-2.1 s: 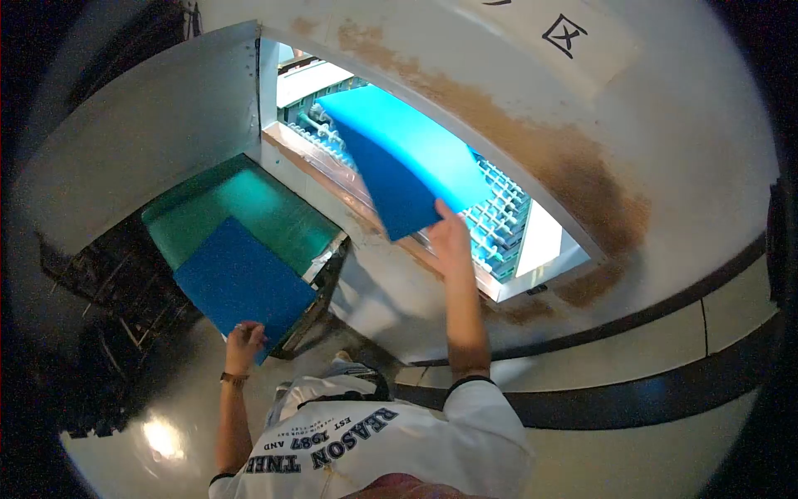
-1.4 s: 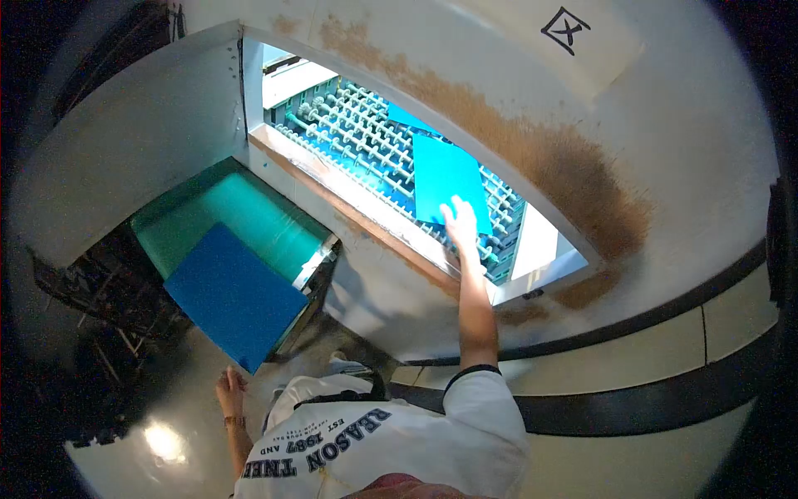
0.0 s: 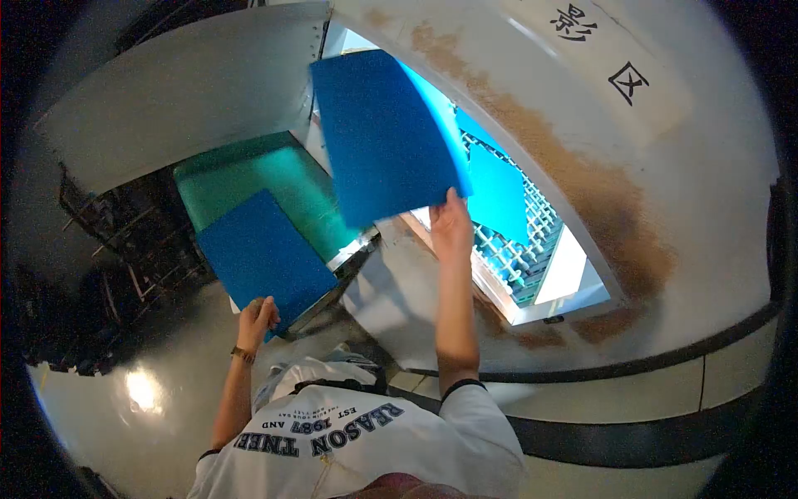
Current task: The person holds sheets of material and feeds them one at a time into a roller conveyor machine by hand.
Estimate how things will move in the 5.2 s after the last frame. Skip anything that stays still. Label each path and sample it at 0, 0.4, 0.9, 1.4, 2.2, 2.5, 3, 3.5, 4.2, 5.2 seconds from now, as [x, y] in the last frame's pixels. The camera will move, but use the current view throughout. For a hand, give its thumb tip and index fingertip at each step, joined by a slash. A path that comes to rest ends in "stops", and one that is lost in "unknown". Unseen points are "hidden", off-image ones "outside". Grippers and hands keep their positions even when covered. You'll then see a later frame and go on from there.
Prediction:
blue sheet: [387, 137] [431, 146] [433, 144] [465, 130] stops
blue sheet: [264, 258] [264, 258] [264, 258] [264, 258] [304, 248] [387, 169] [413, 183] stops
left hand: [267, 298]/[272, 314] [279, 297]/[276, 308] [240, 328]/[243, 344] [259, 320]/[257, 337] [274, 313]/[276, 331] [274, 297]/[273, 304] [267, 296]/[268, 293] [266, 293]/[269, 301] stops
right hand: [453, 192]/[450, 185] [453, 183]/[453, 180] [445, 174]/[446, 179] [411, 185]/[421, 173] [354, 251]/[353, 239] [451, 203]/[444, 196] [458, 211]/[452, 220] [458, 210]/[451, 217] [456, 212]/[451, 221] [463, 216]/[463, 213]

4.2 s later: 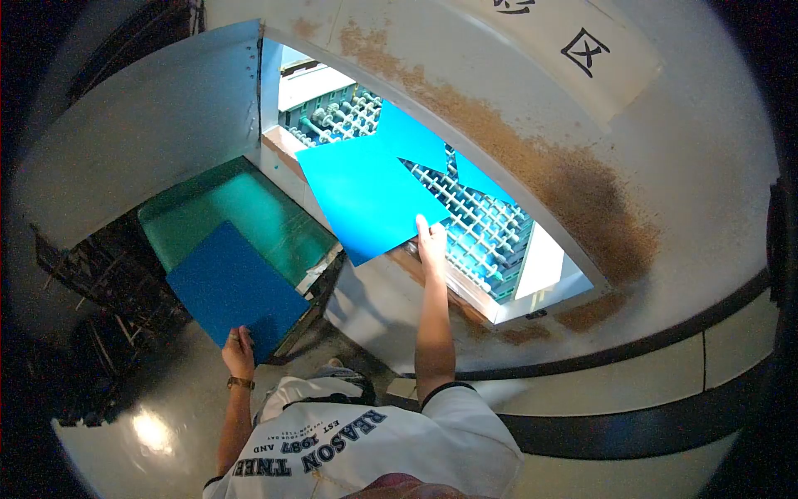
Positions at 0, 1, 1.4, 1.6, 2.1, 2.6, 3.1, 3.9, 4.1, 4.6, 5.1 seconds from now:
blue sheet: [369, 197] [371, 197] [421, 200] [446, 212] [454, 211] [448, 201] stops
blue sheet: [236, 291] [236, 291] [236, 291] [236, 291] [236, 291] [236, 291] [234, 295] [365, 155] [368, 156] [382, 152] [382, 152]
left hand: [241, 329]/[245, 336] [240, 330]/[245, 335] [241, 329]/[245, 336] [241, 330]/[246, 335] [230, 332]/[238, 342] [227, 349]/[229, 365] [220, 342]/[227, 361] [237, 317]/[242, 331] stops
right hand: [419, 218]/[416, 227] [426, 221]/[427, 218] [468, 231]/[467, 230] [479, 243]/[482, 241] [433, 250]/[450, 243] [453, 241]/[456, 236] [304, 314]/[292, 315] [404, 183]/[398, 180] [400, 187]/[392, 188] [404, 187]/[398, 187] [410, 187]/[404, 186]

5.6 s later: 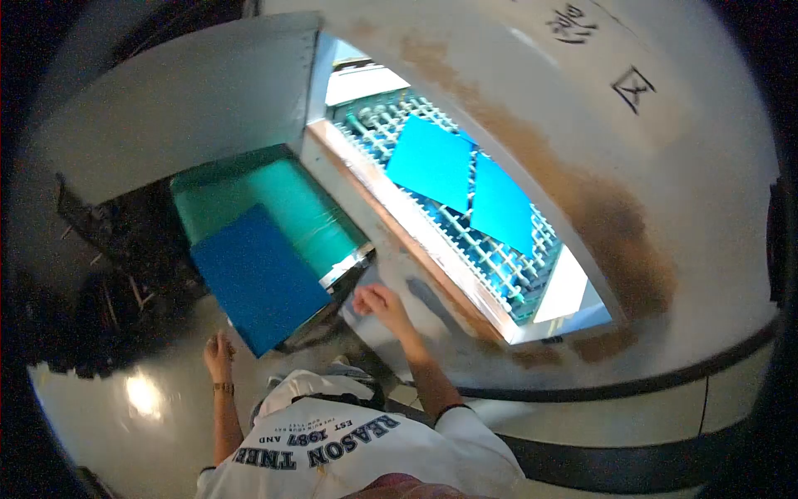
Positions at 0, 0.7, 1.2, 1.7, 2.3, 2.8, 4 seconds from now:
blue sheet: [258, 278] [254, 277] [326, 226] [411, 196] [412, 198] hidden hidden
left hand: [223, 331]/[229, 343] [240, 328]/[240, 346] [253, 317]/[254, 320] [250, 303]/[252, 309] stops
right hand: [367, 291]/[359, 293] [317, 322]/[303, 323] [389, 237]/[386, 232] [454, 225]/[453, 221] [454, 227]/[452, 224] [459, 224]/[454, 220] [464, 232]/[465, 227]

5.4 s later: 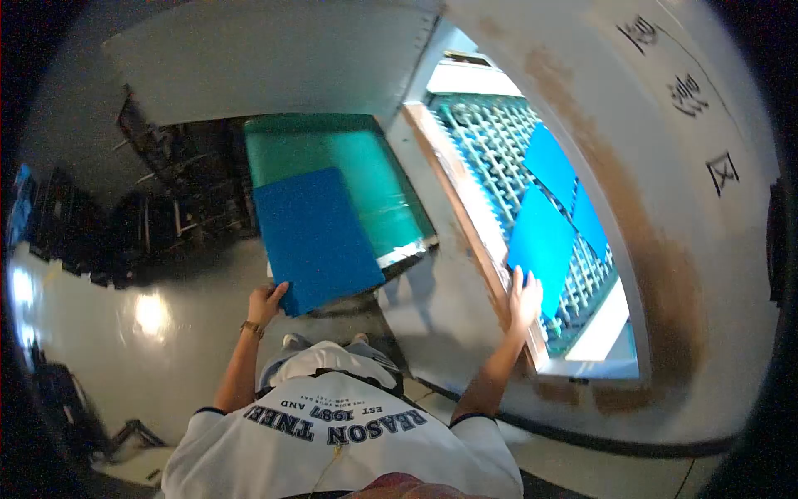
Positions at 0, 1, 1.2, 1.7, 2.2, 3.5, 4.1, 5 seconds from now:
blue sheet: [540, 247] [597, 232] stops
blue sheet: [315, 240] [413, 210] [497, 161] [503, 172] [508, 167] [563, 153] stops
blue sheet: hidden [326, 243] [326, 243] [326, 243] [326, 243] [305, 239] [468, 173] [515, 208]
left hand: [285, 284]/[278, 301] [300, 262]/[303, 282] [312, 260]/[310, 275] [314, 261]/[311, 276] [314, 261]/[310, 276] [281, 275]/[275, 292] [305, 254]/[301, 268] [305, 250]/[303, 264]
right hand: [517, 271]/[532, 274] [448, 245]/[449, 246] [514, 220]/[515, 214] [497, 195]/[498, 193] [476, 195]/[490, 190] [357, 301]/[342, 296] [501, 227]/[499, 216] [534, 256]/[538, 249]

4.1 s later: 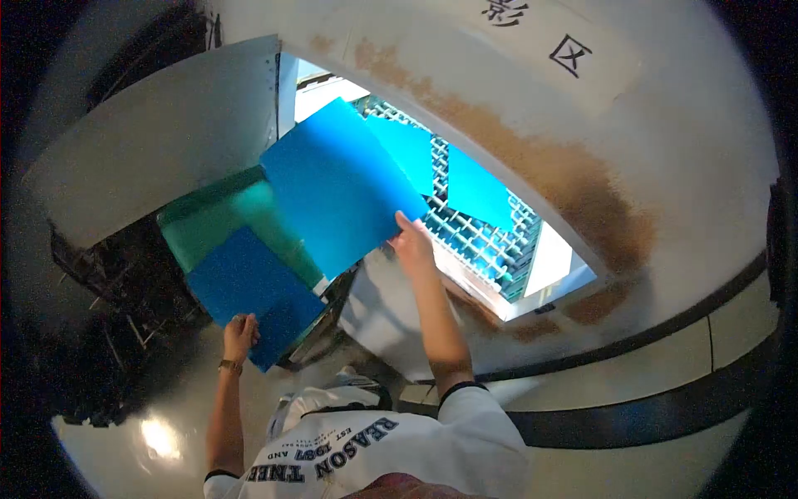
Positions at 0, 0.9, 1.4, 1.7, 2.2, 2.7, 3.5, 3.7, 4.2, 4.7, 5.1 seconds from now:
blue sheet: [340, 185] [404, 192] [403, 189] [403, 194] [400, 192] [401, 194] [399, 195] [426, 200] [453, 222] [464, 214] [458, 202]
left hand: [250, 314]/[254, 328] [249, 311]/[254, 323] [248, 312]/[253, 322] [248, 312]/[253, 323] [249, 313]/[253, 324] [250, 312]/[254, 322] [249, 314]/[253, 325] [249, 313]/[253, 324] [252, 313]/[255, 323] [225, 335]/[234, 353] [246, 348]/[250, 361]
right hand: [399, 214]/[396, 205] [447, 223]/[449, 215] [446, 225]/[449, 216] [446, 224]/[448, 216] [445, 225]/[447, 217] [446, 225]/[447, 217] [445, 225]/[445, 219] [471, 229]/[473, 223] [478, 250]/[502, 243] [449, 242]/[460, 237] [455, 238]/[463, 234]

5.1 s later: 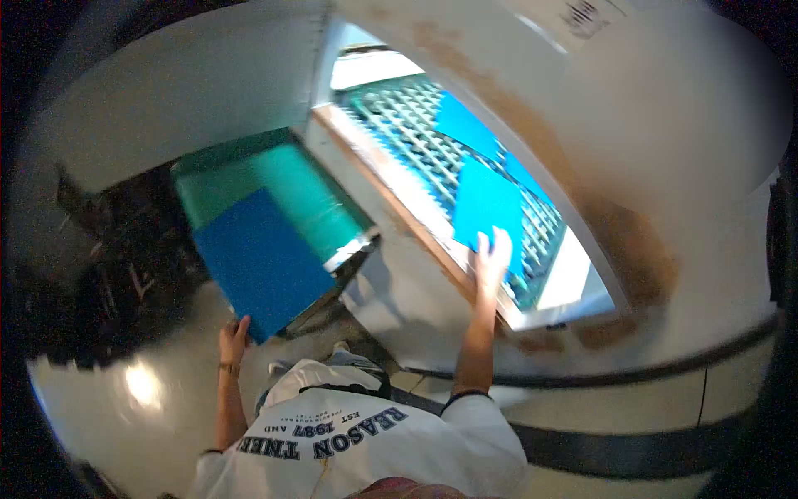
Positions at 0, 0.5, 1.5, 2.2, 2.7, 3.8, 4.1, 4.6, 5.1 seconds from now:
blue sheet: [263, 262] [266, 265] [414, 152] [422, 150] [425, 148] [436, 141] stops
blue sheet: hidden hidden [261, 260] [261, 260] [261, 260] [261, 260] [257, 260] [346, 201] [429, 194]
left hand: [245, 317]/[247, 330] [250, 317]/[254, 334] [255, 282]/[259, 296] [255, 280]/[259, 295] [255, 282]/[259, 296] [245, 324]/[247, 342] [236, 321]/[238, 338] [250, 303]/[252, 302] [249, 280]/[252, 288]
right hand: [481, 237]/[489, 235] [318, 299]/[311, 297] [426, 182]/[417, 180] [396, 184]/[413, 175] [402, 181]/[412, 177] [317, 320]/[314, 323] [319, 303]/[304, 307] [403, 237]/[401, 221] [471, 230]/[469, 227]

